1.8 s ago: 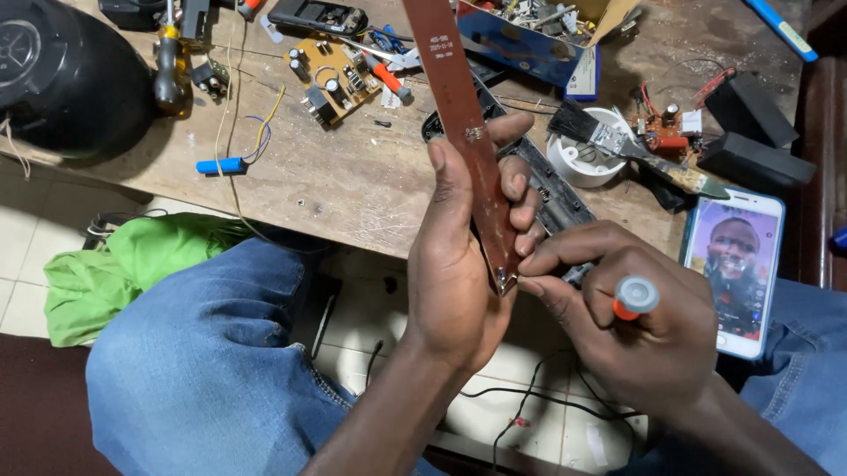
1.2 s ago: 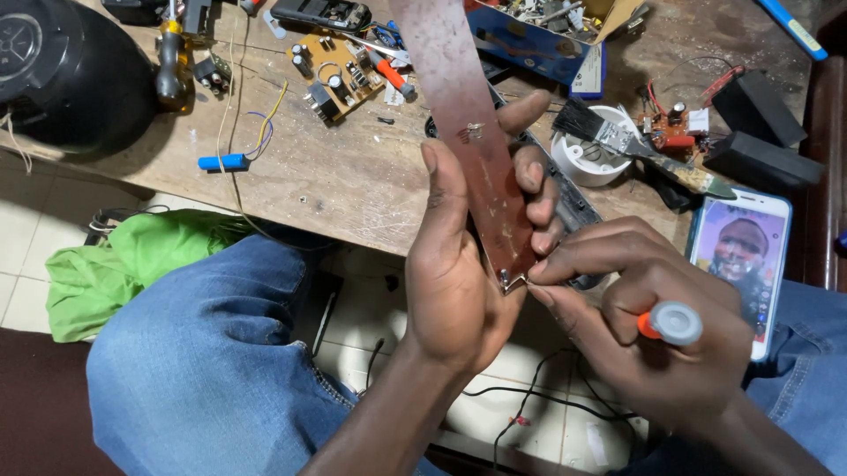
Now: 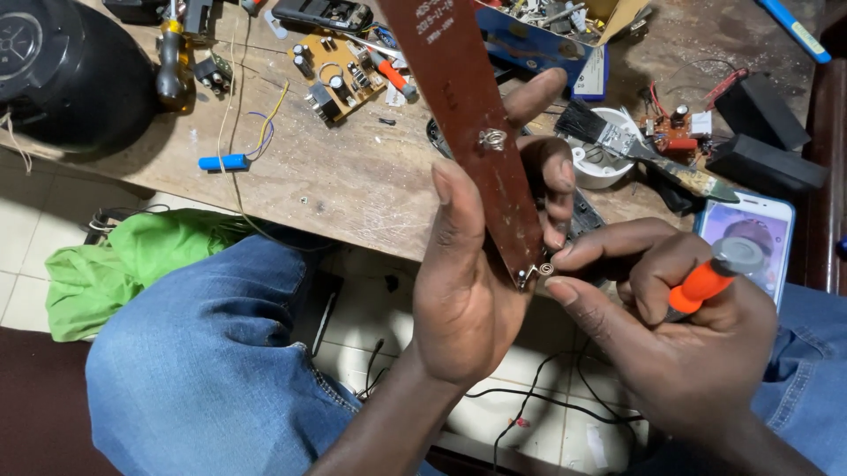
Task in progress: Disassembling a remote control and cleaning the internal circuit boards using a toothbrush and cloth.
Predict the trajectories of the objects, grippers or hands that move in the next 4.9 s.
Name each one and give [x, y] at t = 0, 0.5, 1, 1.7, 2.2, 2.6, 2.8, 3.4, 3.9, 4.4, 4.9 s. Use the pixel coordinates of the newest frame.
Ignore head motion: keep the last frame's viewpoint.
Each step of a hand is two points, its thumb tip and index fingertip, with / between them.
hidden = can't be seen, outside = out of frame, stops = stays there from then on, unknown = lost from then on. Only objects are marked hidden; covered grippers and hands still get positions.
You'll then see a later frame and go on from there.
long brown and green circuit board: [474, 112] [492, 114] [496, 125] [498, 134] [468, 130] [439, 127] [440, 130] [401, 155] [416, 155] [409, 153] [409, 153]
orange screwdriver with grey cap: [701, 284] [668, 308] [663, 276] [751, 102] [707, 19] [656, 54] stops
green-handled paintbrush: [643, 153] [643, 153] [643, 153] [643, 153] [643, 153] [644, 148] [647, 147] [620, 167] [596, 173] [593, 211] [628, 183]
left hand: [441, 179]/[548, 82] [467, 152]/[553, 97] [471, 143]/[533, 110] [511, 154]/[528, 129] [468, 145]/[499, 124] [451, 154]/[468, 122] [427, 142]/[469, 129] [439, 173]/[450, 177] [456, 177]/[470, 184] [453, 175]/[473, 163] [447, 173]/[469, 165]
right hand: [560, 293]/[648, 322] [557, 285]/[629, 333] [574, 268]/[626, 315] [786, 91]/[794, 92] [745, 55]/[720, 59] [635, 171]/[652, 131] [644, 169]/[651, 139] [587, 205]/[618, 193] [600, 203]/[592, 186] [586, 231]/[583, 208] [626, 199]/[630, 184]

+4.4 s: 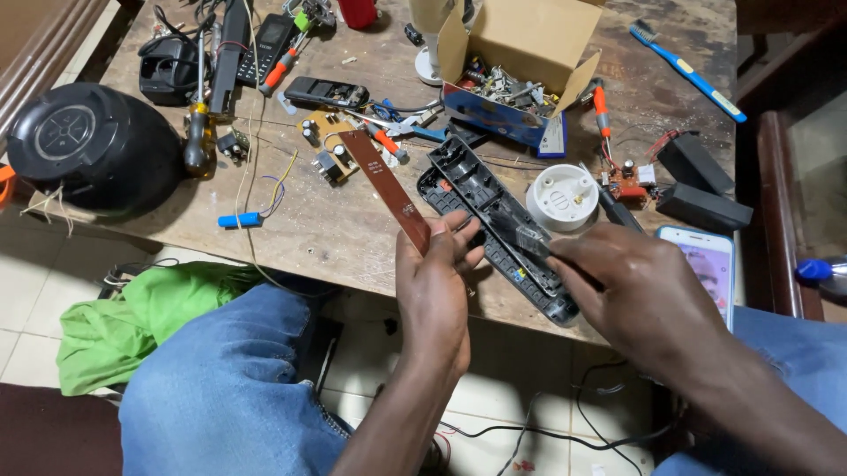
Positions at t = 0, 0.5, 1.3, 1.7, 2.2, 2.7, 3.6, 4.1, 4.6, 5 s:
long brown and green circuit board: [401, 209] [401, 208] [422, 202] [434, 188] [415, 175] [409, 160] [217, 162] [197, 172] [273, 193] [282, 181]
green-handled paintbrush: [556, 251] [577, 229] [619, 209] [634, 202] [590, 265] [541, 283] [432, 294] [573, 190] [604, 186] [592, 201]
left hand: [438, 226]/[456, 214] [433, 224]/[452, 216] [480, 229]/[467, 236] [484, 233]/[468, 230] [446, 216]/[438, 220] [442, 211]/[432, 215] [272, 174]/[269, 180] [223, 166]/[279, 205] [258, 170]/[320, 187] [252, 173]/[336, 183]
right hand: [554, 268]/[549, 249] [580, 241]/[582, 229] [624, 209]/[619, 201] [648, 199]/[644, 180] [597, 273]/[596, 264] [556, 308]/[550, 291] [454, 321]/[441, 300] [603, 203]/[604, 192] [624, 198]/[622, 190] [606, 222]/[606, 211]

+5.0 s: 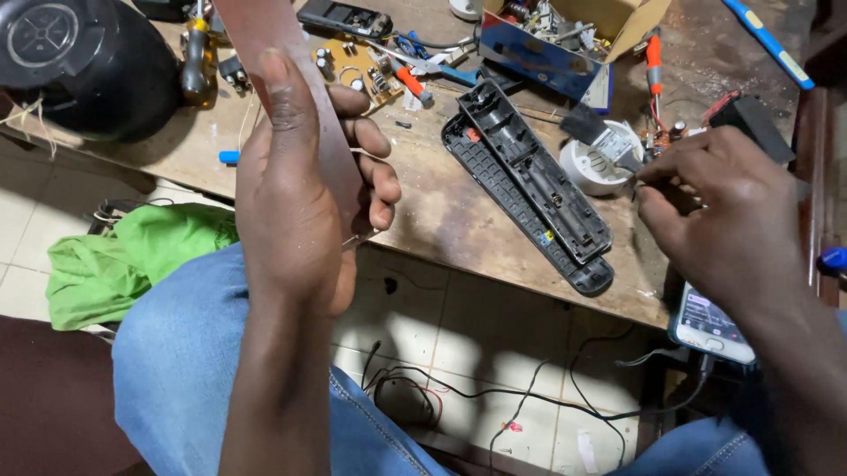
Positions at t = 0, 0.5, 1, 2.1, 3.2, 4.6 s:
long brown and green circuit board: [302, 93] [292, 80] [240, 60] outside [11, 72] [470, 153]
green-handled paintbrush: [635, 161] [626, 161] [631, 170] [631, 170] [631, 170] [697, 153]
black remote control casing halves: [529, 184] [529, 184] [517, 184] [379, 192] [307, 132] [329, 113]
left hand: [270, 71]/[362, 108] [269, 70]/[361, 111] [225, 58]/[328, 98] outside/[90, 107] outside/[158, 88] [474, 192]/[485, 145]
right hand: [645, 186]/[647, 175] [603, 196]/[625, 178] [538, 272]/[567, 228] [426, 259]/[441, 224] [383, 217]/[378, 198] [704, 163]/[702, 148]

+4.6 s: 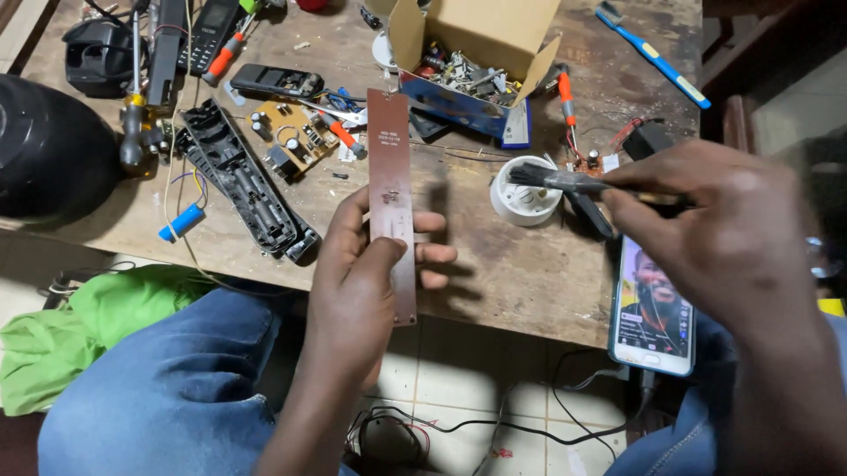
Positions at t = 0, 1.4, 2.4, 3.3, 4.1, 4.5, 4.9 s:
long brown and green circuit board: [392, 205] [433, 204] [426, 206] [422, 201] [426, 194] [438, 201] [450, 207]
green-handled paintbrush: [598, 186] [579, 165] [495, 234] [493, 231] [501, 257] [557, 183] [562, 167]
left hand: [399, 242]/[406, 195] [427, 250]/[423, 199] [431, 275]/[406, 195] [345, 212]/[403, 189] [352, 210]/[402, 182] [426, 256]/[407, 188] [440, 273]/[417, 186]
right hand: [608, 193]/[606, 179] [579, 160]/[598, 121] [497, 231]/[513, 216] [501, 242]/[522, 227] [527, 257]/[537, 238] [574, 192]/[602, 177] [578, 173]/[601, 159]

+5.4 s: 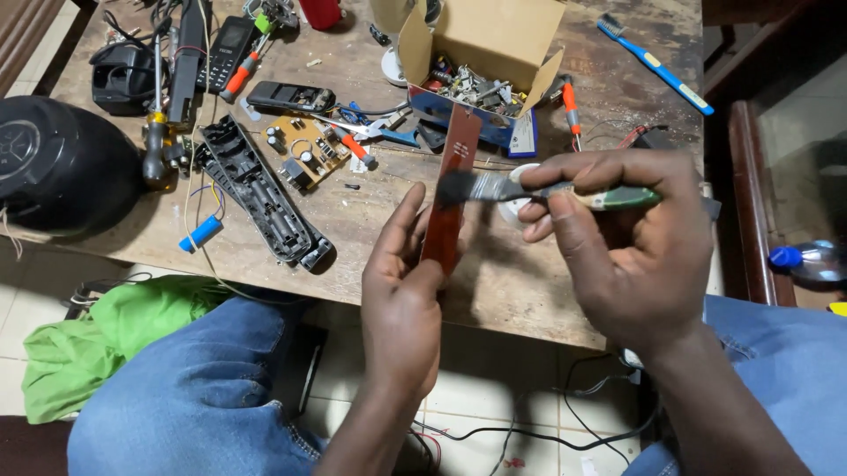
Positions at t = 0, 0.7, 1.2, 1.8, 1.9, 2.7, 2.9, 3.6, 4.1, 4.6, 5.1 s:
long brown and green circuit board: [450, 201] [478, 213] [471, 215] [473, 217] [482, 218] [471, 214] [459, 206] [474, 207] [452, 196] [442, 207] [430, 199]
green-handled paintbrush: [545, 193] [644, 142] [607, 175] [601, 163] [639, 151] [634, 153] [570, 203] [616, 163] [595, 173] [597, 178] [578, 180]
left hand: [443, 260]/[417, 188] [441, 279]/[440, 185] [440, 286]/[432, 185] [441, 285]/[437, 186] [444, 289]/[438, 184] [444, 286]/[429, 184] [440, 274]/[415, 182] [452, 279]/[417, 175] [444, 275]/[423, 180] [444, 243]/[417, 186] [472, 248]/[461, 207]
right hand: [558, 196]/[590, 180] [664, 123]/[717, 126] [631, 157]/[661, 165] [632, 156]/[660, 159] [669, 142]/[704, 148] [667, 147]/[700, 151] [598, 193]/[623, 192] [648, 154]/[677, 150] [634, 164]/[658, 162] [647, 166]/[667, 163] [626, 175]/[646, 172]

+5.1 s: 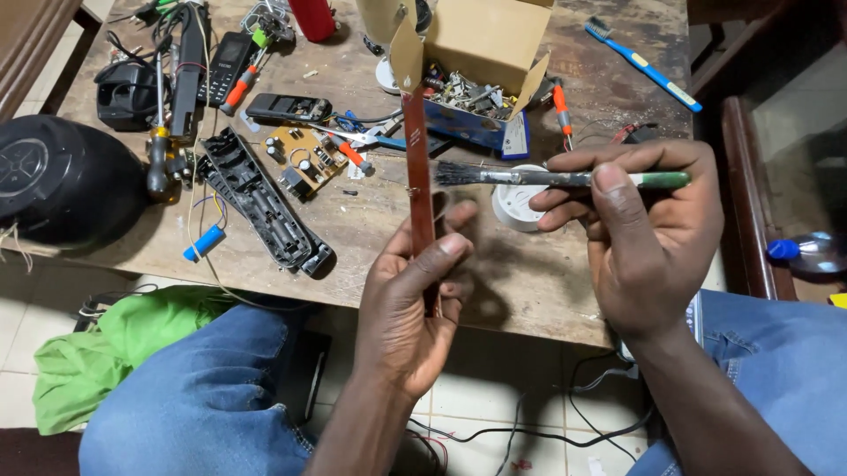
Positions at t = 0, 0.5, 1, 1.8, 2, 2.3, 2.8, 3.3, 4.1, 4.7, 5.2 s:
long brown and green circuit board: [421, 201] [435, 248] [432, 292] [435, 287] [436, 286] [451, 292] [457, 297] [460, 287] [455, 287] [429, 286] [423, 287]
green-handled paintbrush: [561, 177] [564, 175] [502, 212] [455, 321] [481, 247] [443, 321] [606, 177] [582, 177] [639, 152] [520, 208] [483, 221]
left hand: [463, 246]/[453, 208] [444, 259]/[453, 261] [382, 303]/[460, 308] [404, 322]/[423, 316] [406, 326]/[420, 323] [390, 323]/[418, 316] [419, 330]/[417, 332] [447, 348]/[411, 322] [405, 346]/[420, 335] [397, 344]/[410, 325] [391, 349]/[403, 325]
right hand: [605, 171]/[625, 167] [598, 172]/[619, 166] [506, 208]/[519, 203] [457, 322]/[461, 307] [491, 248]/[499, 235] [442, 326]/[441, 314] [612, 150]/[644, 150] [581, 148]/[607, 152] [659, 124]/[687, 130] [525, 212]/[535, 204] [488, 246]/[496, 236]

